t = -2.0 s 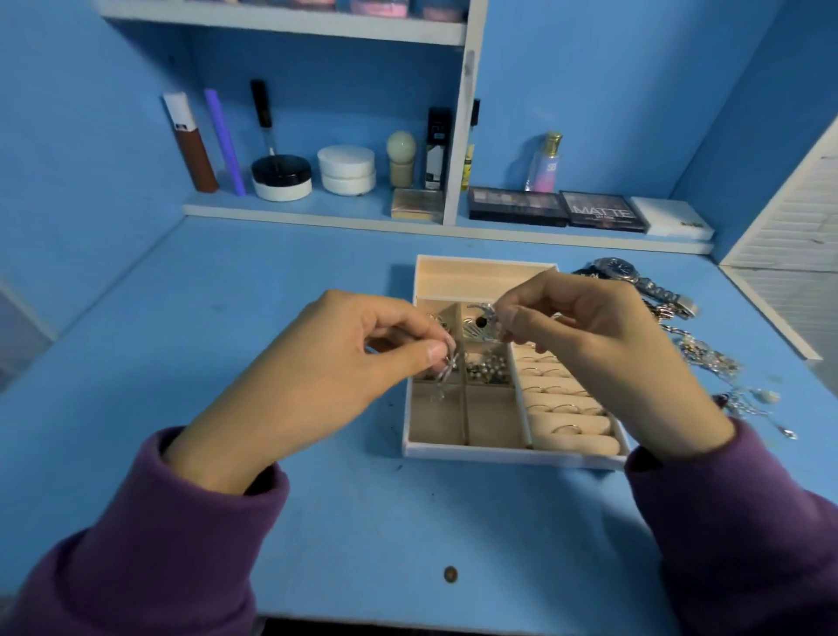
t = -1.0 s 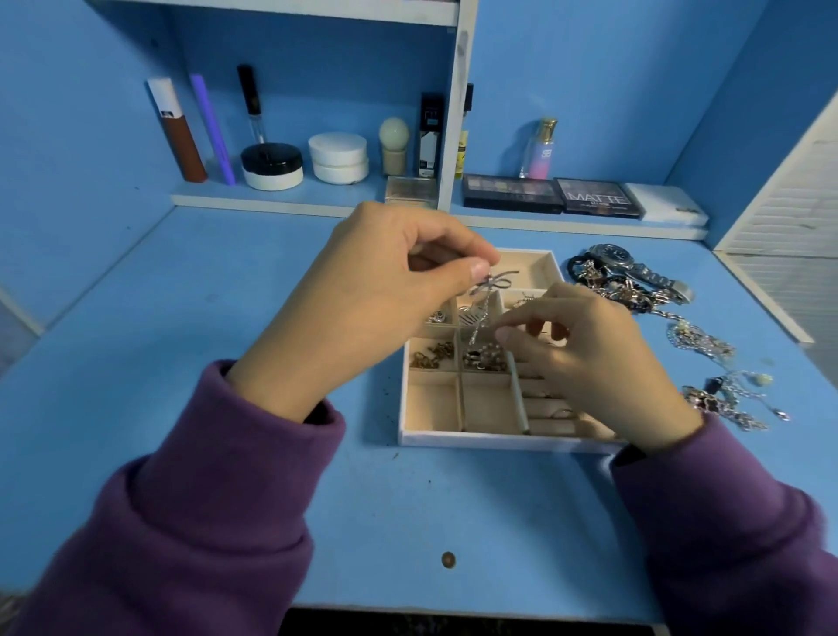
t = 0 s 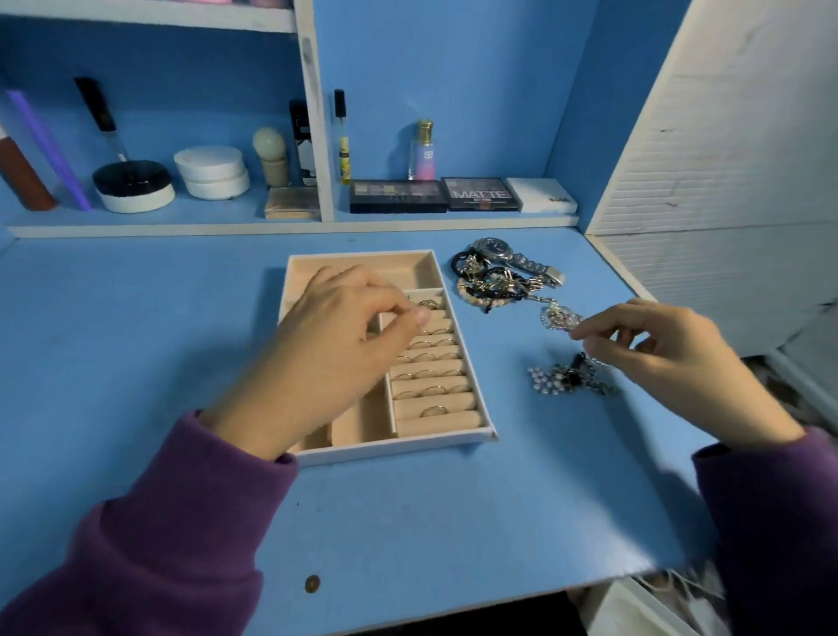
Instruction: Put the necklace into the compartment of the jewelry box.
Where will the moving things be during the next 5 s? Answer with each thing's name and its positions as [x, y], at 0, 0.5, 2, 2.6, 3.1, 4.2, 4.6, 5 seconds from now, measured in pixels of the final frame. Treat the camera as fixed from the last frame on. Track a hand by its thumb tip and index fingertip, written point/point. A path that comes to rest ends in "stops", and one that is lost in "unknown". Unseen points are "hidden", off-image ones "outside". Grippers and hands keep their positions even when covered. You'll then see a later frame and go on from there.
white pearl strand: [549, 380] [564, 378] [303, 212] [178, 288] [209, 295] [288, 308] [354, 361] [370, 362]
silver link chain with black strap: [588, 374] [593, 374] [452, 202] [286, 306] [298, 363] [309, 366] stops
thin bracelet with white flowers: [595, 353] [595, 353] [595, 353] [595, 353] [595, 353] [595, 353] [604, 352] [612, 351]
left hand: [435, 306]/[434, 316] [568, 379]/[546, 366] [314, 178]/[317, 186] [188, 250]/[191, 262] [216, 257]/[217, 271] [294, 283]/[298, 282] [330, 311]/[370, 303] [349, 341]/[390, 335]
right hand: [582, 340]/[568, 339] [625, 360]/[588, 354] [463, 110]/[483, 114] [279, 265]/[283, 271] [288, 334]/[291, 338] [372, 320]/[365, 321] [470, 316]/[459, 321] [517, 322]/[509, 326]

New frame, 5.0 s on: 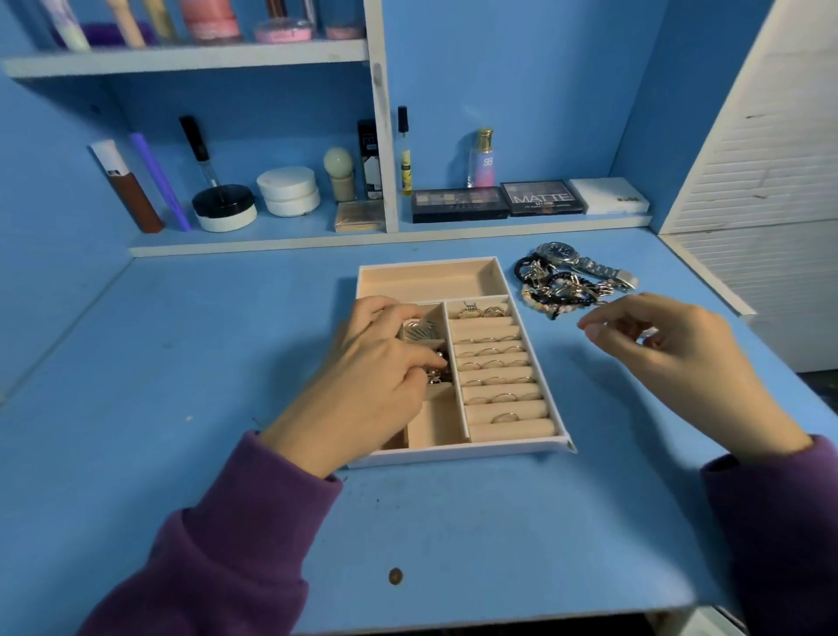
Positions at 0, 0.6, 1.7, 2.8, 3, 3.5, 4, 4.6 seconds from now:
clear bead bracelet: [637, 325] [637, 325] [638, 332] [411, 383] [380, 415] [380, 431] stops
thin bracelet with white flowers: [698, 362] [717, 358] [709, 300] [485, 340] [427, 350] [406, 363] [409, 361] [375, 421]
left hand: [420, 348]/[457, 342] [640, 310]/[709, 310] [638, 320]/[629, 325] [425, 361]/[445, 357] [389, 393]/[411, 377] [384, 398]/[408, 403] [378, 403]/[404, 407] [337, 352]/[369, 345]
right hand: [588, 329]/[579, 334] [688, 369]/[703, 350] [711, 288]/[706, 299] [499, 314]/[497, 327] [446, 326]/[445, 334] [416, 343]/[418, 352] [418, 342]/[419, 351] [376, 396]/[376, 406]

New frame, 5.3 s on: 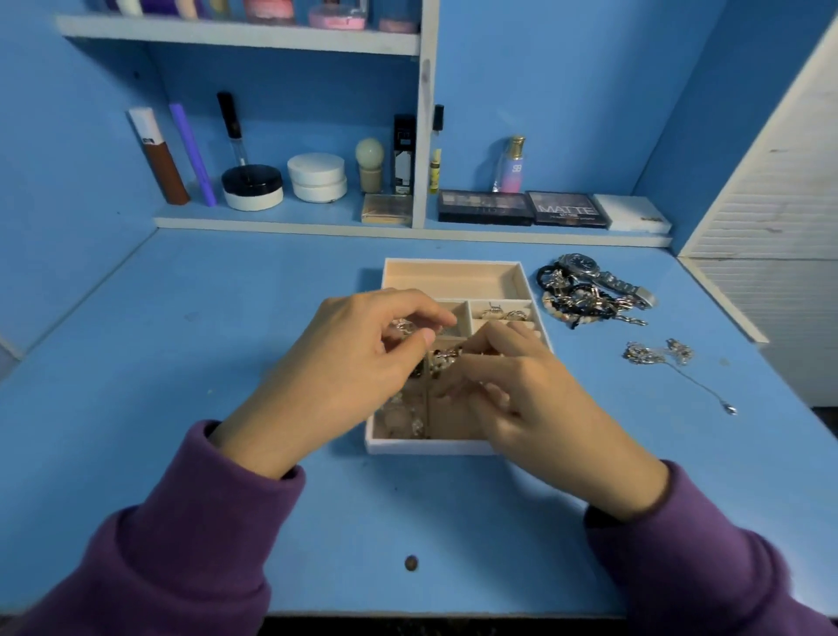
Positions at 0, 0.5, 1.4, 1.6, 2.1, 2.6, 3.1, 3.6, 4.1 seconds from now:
small silver charm chain: [678, 350] [685, 349] [734, 320] [730, 319] [663, 344] [470, 401] [457, 425] stops
small rose-gold chain: [639, 354] [639, 354] [654, 355] [653, 351] [588, 310] [443, 318] [461, 363] [457, 422] hidden
thin silver chain with end bead: [691, 380] [691, 380] [691, 380] [691, 380] [691, 380] [691, 380] [691, 380] [667, 371] [644, 363]
left hand: [438, 330]/[469, 326] [653, 321]/[676, 326] [671, 349]/[662, 346] [664, 341]/[655, 350] [630, 273]/[627, 273] [472, 288]/[474, 282] [470, 350]/[474, 343] [438, 374]/[481, 400] [486, 351]/[535, 375]
right hand: [470, 385]/[431, 398] [709, 353]/[690, 342] [747, 306]/[756, 302] [740, 310]/[745, 306] [654, 311]/[670, 309] [461, 396]/[462, 394] [502, 373]/[484, 365] [606, 343]/[588, 336] [651, 366]/[648, 355]

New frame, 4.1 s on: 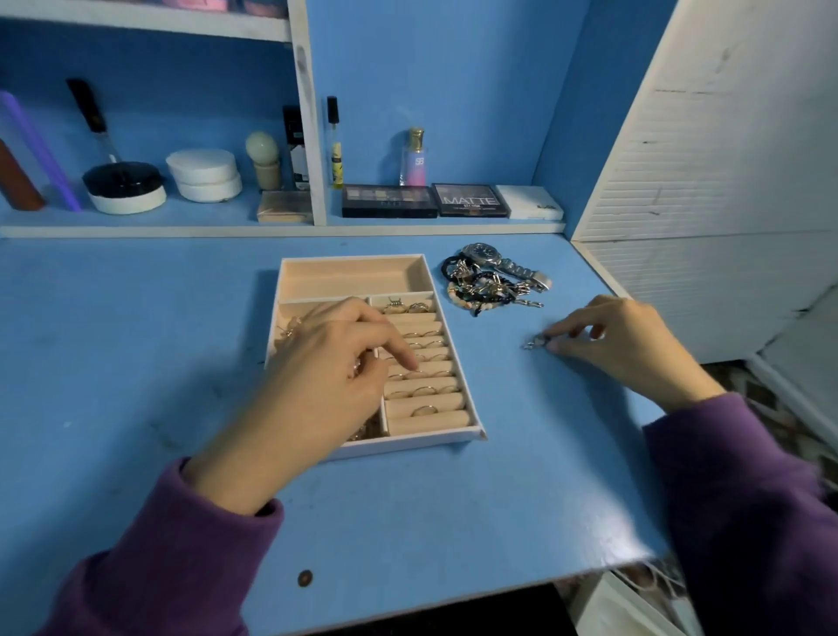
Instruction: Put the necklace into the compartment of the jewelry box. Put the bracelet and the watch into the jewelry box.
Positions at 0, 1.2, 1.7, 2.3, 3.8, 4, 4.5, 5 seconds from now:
thin silver chain with end bead: [540, 342] [363, 357] [358, 405] [357, 375] [359, 413] stops
left hand: [375, 347]/[423, 367] [340, 390]/[359, 373] [314, 374]/[330, 376] [341, 400]/[323, 414] [307, 350]/[326, 350] [307, 326]/[323, 319] [301, 303]/[317, 241] [289, 333]/[320, 253]
right hand: [544, 345]/[541, 334] [363, 362]/[362, 376] [365, 415]/[371, 422] [356, 336]/[359, 351] [357, 410]/[354, 406] [389, 366]/[383, 368] [492, 299]/[478, 287] [497, 295]/[490, 289]

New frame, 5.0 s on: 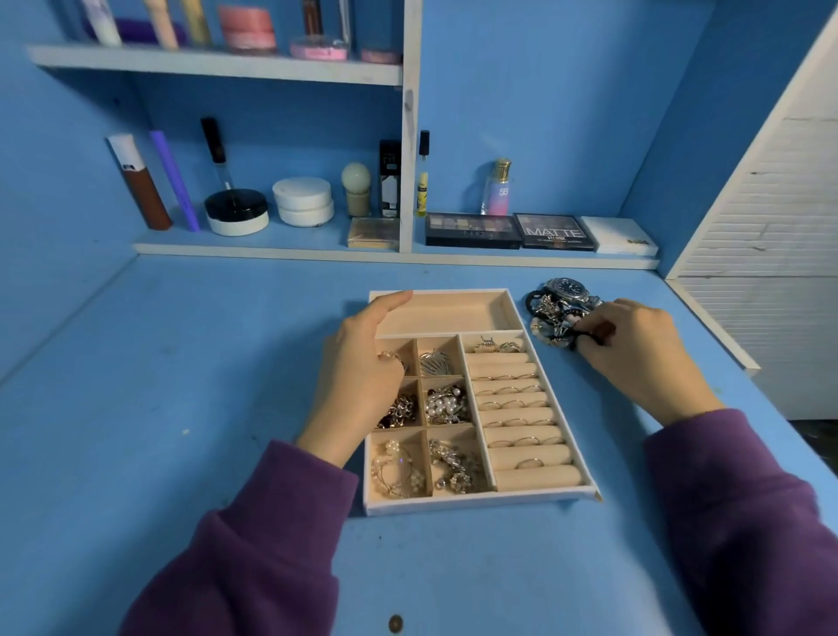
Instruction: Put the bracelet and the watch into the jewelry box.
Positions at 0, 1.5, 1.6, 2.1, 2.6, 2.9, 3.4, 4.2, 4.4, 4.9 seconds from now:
thin black cord bracelet: [541, 303] [553, 309] [553, 309] [563, 305] [598, 271] [607, 271] [576, 321] [503, 267] [439, 268] [418, 317]
thick black braided bracelet: [585, 336] [656, 296] [644, 302] [622, 318] [634, 329] [636, 332] [639, 337] [626, 311] [572, 267] [462, 258]
long silver chain necklace: [559, 319] [559, 319] [559, 319] [559, 319] [559, 319] [579, 313] [596, 312] [573, 349] stops
left hand: [378, 361]/[414, 286] [539, 284]/[553, 289] [539, 284]/[548, 283] [559, 289]/[563, 275] [596, 245]/[618, 218] [602, 241]/[625, 215] [586, 298]/[594, 294] [509, 244]/[520, 236] [438, 244]/[447, 230] [413, 303]/[426, 300]
right hand: [587, 336]/[579, 329] [650, 279]/[638, 258] [640, 285]/[629, 263] [617, 303]/[602, 293] [646, 308]/[622, 296] [574, 316]/[590, 328] [627, 275]/[612, 289] [625, 300]/[592, 263] [586, 245]/[562, 230] [475, 232]/[462, 226]

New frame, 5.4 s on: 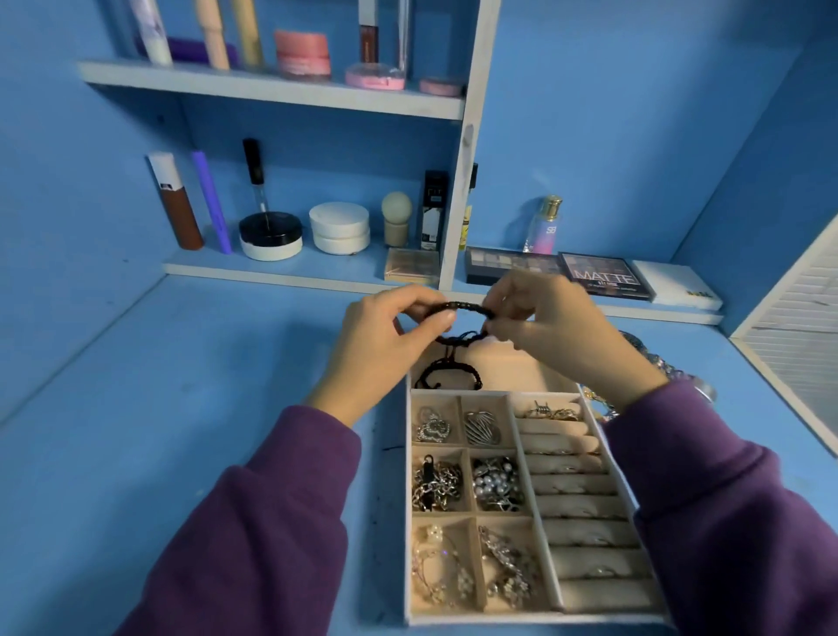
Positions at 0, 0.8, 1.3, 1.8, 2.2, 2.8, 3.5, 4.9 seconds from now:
thick black braided bracelet: [458, 324] [448, 369] stops
long silver chain necklace: [624, 409] [624, 409] [624, 409] [624, 409] [620, 407] [632, 410] [681, 223] [530, 287]
left hand: [455, 310]/[460, 311] [397, 328]/[437, 330] [402, 324]/[442, 327] [603, 360]/[625, 373] [624, 380]/[644, 393] [636, 404]/[648, 401] [798, 126]/[798, 128] [506, 339]/[509, 335]
right hand: [488, 321]/[481, 312] [516, 357]/[492, 368] [584, 346]/[544, 350] [673, 397]/[665, 400] [658, 427]/[663, 420] [698, 371]/[697, 379] [636, 387]/[630, 377] [609, 189]/[555, 182]

